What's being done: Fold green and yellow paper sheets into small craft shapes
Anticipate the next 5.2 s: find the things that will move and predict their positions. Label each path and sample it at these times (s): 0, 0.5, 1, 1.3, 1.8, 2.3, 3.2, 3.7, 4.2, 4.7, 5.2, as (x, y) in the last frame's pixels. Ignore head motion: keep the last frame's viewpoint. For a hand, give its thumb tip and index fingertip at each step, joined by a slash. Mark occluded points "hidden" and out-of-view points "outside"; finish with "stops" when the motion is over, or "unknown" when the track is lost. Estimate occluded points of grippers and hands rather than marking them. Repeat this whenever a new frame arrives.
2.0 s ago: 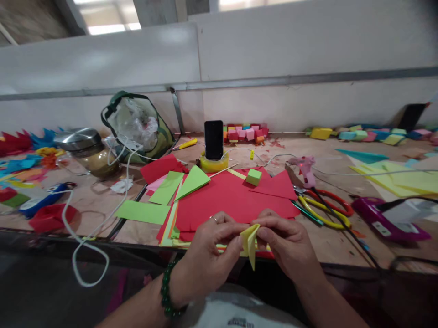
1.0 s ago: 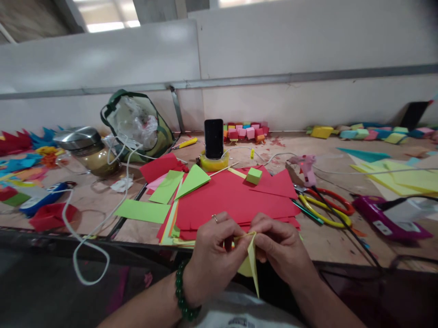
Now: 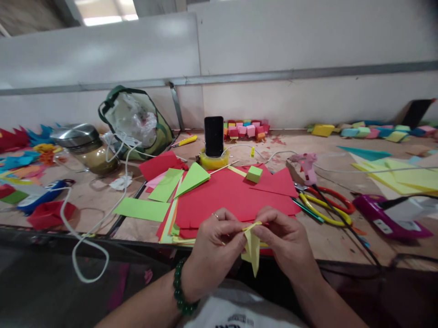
folded yellow paper: (253, 247) (255, 251) (255, 254) (253, 256) (254, 255) (251, 253) (253, 250) (261, 268) (260, 268) (256, 274) (254, 274)
left hand: (250, 233)/(256, 240) (249, 232)/(259, 242) (250, 233)/(262, 244) (246, 230)/(255, 219) (243, 234)/(236, 191) (245, 237)/(231, 190) (250, 243)/(258, 229) (249, 250)/(264, 231) (245, 267)/(261, 230) (242, 242)/(252, 244) (245, 240)/(246, 254)
right hand: (253, 228)/(258, 230) (251, 226)/(261, 231) (251, 226)/(262, 232) (254, 235)/(254, 226) (263, 226)/(264, 234) (253, 233)/(252, 227) (253, 237)/(254, 246) (256, 242)/(252, 246) (254, 243)/(251, 245) (244, 253)/(245, 256) (241, 256)/(249, 262)

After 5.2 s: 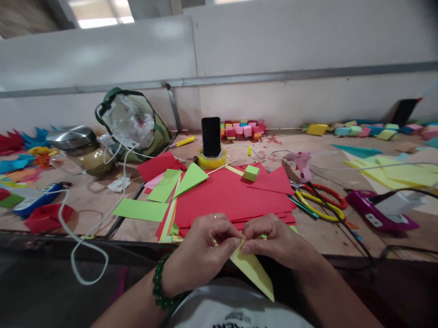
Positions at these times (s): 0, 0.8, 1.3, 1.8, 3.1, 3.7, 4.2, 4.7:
folded yellow paper: (252, 268) (239, 250) (242, 248) (243, 243) (249, 228) (238, 218) (229, 228) (236, 245)
left hand: (242, 236)/(244, 249) (236, 226)/(242, 236) (242, 228)/(253, 228) (245, 236)/(251, 241) (250, 244)/(246, 217) (235, 212)/(223, 193) (240, 218)/(246, 221) (258, 248)/(255, 250)
right hand: (239, 251)/(247, 257) (242, 227)/(241, 228) (251, 210)/(253, 219) (251, 211)/(253, 219) (267, 204)/(267, 212) (257, 222)/(260, 208) (263, 223)/(258, 219) (244, 222)/(245, 231)

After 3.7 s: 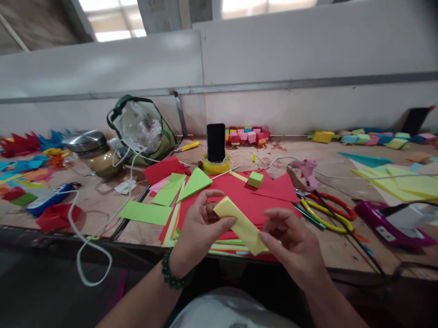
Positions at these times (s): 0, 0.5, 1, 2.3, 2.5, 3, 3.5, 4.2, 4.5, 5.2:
folded yellow paper: (242, 225) (232, 235) (239, 253) (232, 263) (231, 258) (228, 252) (228, 250) (238, 215) stops
left hand: (238, 219)/(227, 199) (244, 225)/(250, 228) (262, 257)/(258, 260) (250, 241)/(254, 273) (244, 237)/(248, 269) (244, 230)/(246, 257) (245, 238)/(247, 253) (230, 224)/(237, 214) (233, 233)/(239, 232) (255, 257)/(243, 227)
right hand: (261, 230)/(264, 216) (267, 232)/(262, 227) (248, 230)/(249, 239) (239, 230)/(260, 240) (238, 221)/(252, 241) (242, 228)/(246, 243) (242, 231)/(244, 241) (251, 201)/(256, 211) (250, 205)/(255, 211) (249, 205)/(255, 206)

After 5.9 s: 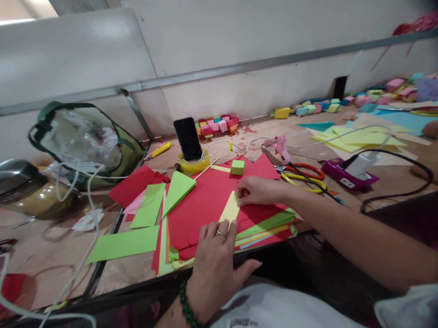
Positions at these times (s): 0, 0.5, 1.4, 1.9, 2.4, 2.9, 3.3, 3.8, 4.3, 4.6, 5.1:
left hand: (257, 258)/(237, 222) (234, 224)/(235, 220) (227, 225)/(225, 217) (226, 229)/(224, 216) (225, 230)/(221, 228) (225, 230)/(226, 232) (225, 232)/(226, 235) (219, 241)/(232, 226) (218, 243)/(232, 229) stops
right hand: (238, 205)/(241, 203) (239, 200)/(242, 199) (229, 193)/(243, 196) (225, 212)/(231, 210) (230, 194)/(239, 192) (224, 208)/(231, 203) (230, 194)/(240, 195) (238, 210)/(244, 208) (228, 205)/(233, 201) (231, 193)/(240, 197) (244, 197)/(250, 199)

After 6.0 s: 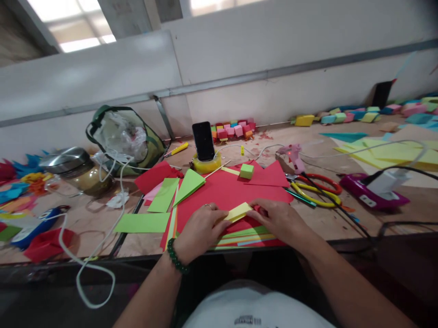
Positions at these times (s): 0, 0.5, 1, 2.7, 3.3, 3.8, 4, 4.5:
folded yellow paper: (237, 214) (231, 216) (228, 221) (236, 214) stops
left hand: (228, 219)/(231, 219) (218, 211)/(221, 215) (228, 219)/(233, 214) (232, 238)/(231, 228) (226, 233)/(234, 229) (227, 235)/(233, 238) (227, 233)/(233, 238) (228, 231)/(231, 238)
right hand: (249, 210)/(250, 208) (246, 214)/(251, 210) (244, 212)/(240, 204) (252, 201)/(251, 204) (233, 201)/(243, 203) (237, 209)/(249, 208) (238, 206)/(253, 206) (245, 197)/(258, 200)

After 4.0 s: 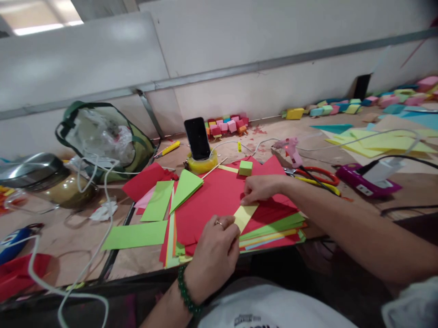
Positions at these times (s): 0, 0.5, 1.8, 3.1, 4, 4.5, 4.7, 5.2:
folded yellow paper: (244, 216) (243, 215) (245, 208) (238, 217) (242, 218) (244, 219) (244, 226) (243, 225)
left hand: (233, 237)/(239, 243) (234, 236)/(237, 243) (228, 227)/(224, 219) (231, 219)/(222, 199) unknown
right hand: (241, 206)/(256, 206) (247, 196)/(260, 199) (253, 208)/(246, 184) (255, 214)/(246, 180) (267, 218)/(244, 201) (277, 220)/(250, 222) (270, 228)/(249, 228) (259, 238)/(250, 236)

